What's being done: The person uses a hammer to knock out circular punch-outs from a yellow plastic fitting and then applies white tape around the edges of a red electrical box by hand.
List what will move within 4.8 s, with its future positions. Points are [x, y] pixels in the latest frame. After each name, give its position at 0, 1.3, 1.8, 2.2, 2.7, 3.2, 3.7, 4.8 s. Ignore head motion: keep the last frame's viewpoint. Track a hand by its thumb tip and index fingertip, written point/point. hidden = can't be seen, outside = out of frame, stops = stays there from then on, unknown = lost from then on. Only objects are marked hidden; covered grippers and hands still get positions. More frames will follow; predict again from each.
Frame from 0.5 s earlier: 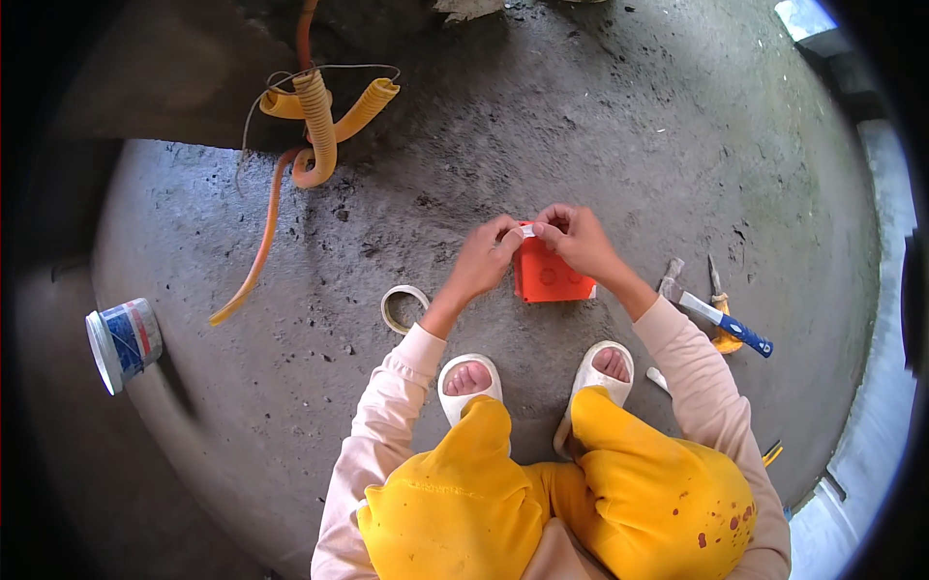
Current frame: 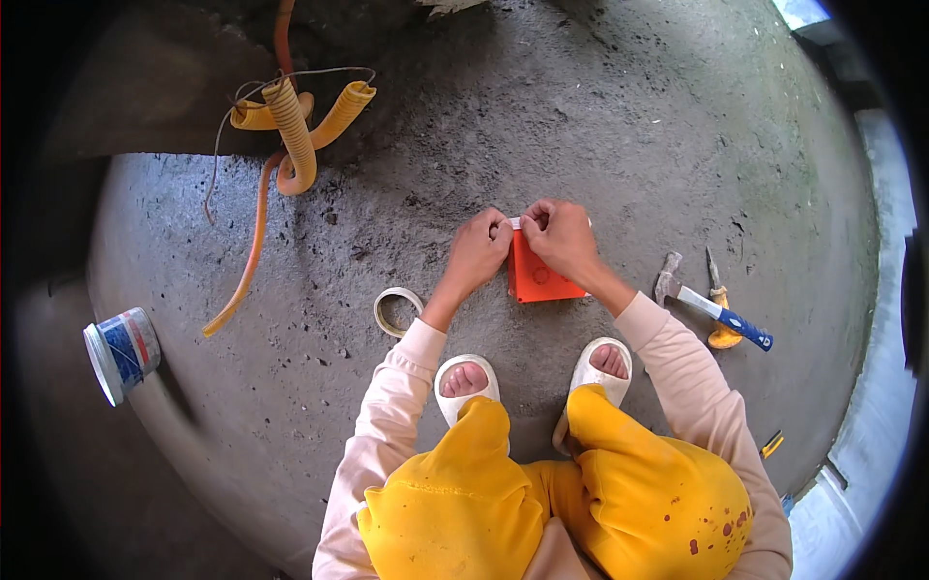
red square electrical box: [547, 265] [545, 258] [560, 250] stops
roll of white tape: [399, 312] [398, 310] [450, 313] [481, 321] [458, 321] [455, 297] [479, 308] [420, 308]
short strip of white tape: [515, 222] [521, 221] [568, 207] stops
short strip of white tape: hidden hidden hidden hidden hidden [504, 303] hidden [520, 266]
left hand: [507, 222]/[503, 226] [442, 323]/[433, 305] [466, 339]/[456, 333] [490, 355]/[482, 344] [489, 327]/[477, 334] [490, 322]/[483, 327] [472, 309]/[470, 321] [511, 272]/[503, 270]
right hand: [528, 219]/[531, 220] [557, 293]/[540, 216] [510, 329]/[512, 275] [503, 323]/[497, 298] [511, 322]/[518, 320] [508, 317]/[504, 288] [510, 320]/[507, 317] [526, 263]/[529, 262]

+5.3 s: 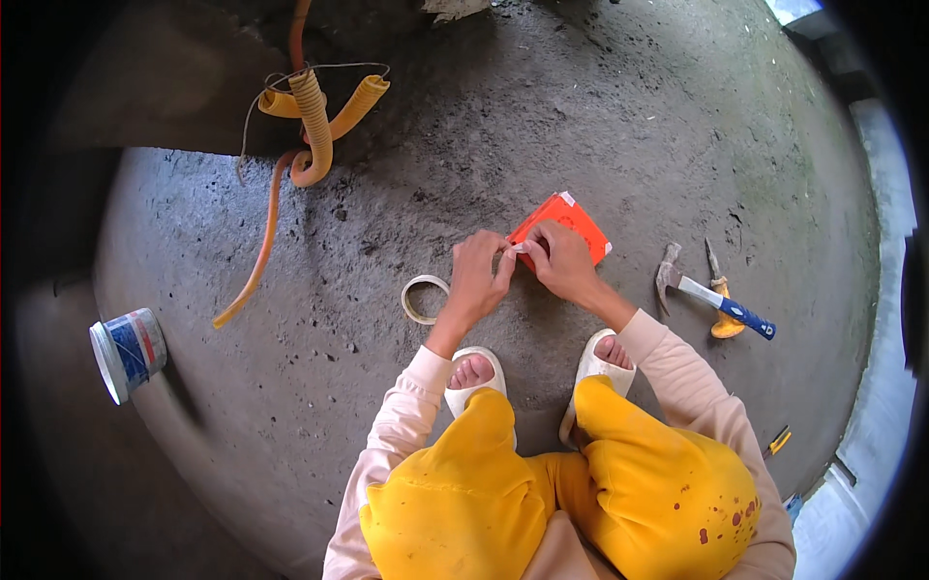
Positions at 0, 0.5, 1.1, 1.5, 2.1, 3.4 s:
red square electrical box: [560, 238] [560, 238] [560, 238] [560, 238] [565, 237] [587, 206]
roll of white tape: [427, 299] [427, 299] [427, 299] [427, 299] [427, 299] [737, 385]
left hand: [510, 250]/[502, 244] [496, 234]/[495, 231] [508, 245]/[507, 249] [505, 238]/[502, 243] [516, 254]/[511, 238] [524, 340]/[522, 323]
right hand: [529, 243]/[534, 245] [539, 236]/[541, 242] [522, 241]/[528, 243] [521, 239]/[528, 240] [525, 251]/[524, 237] [732, 399]/[731, 388]

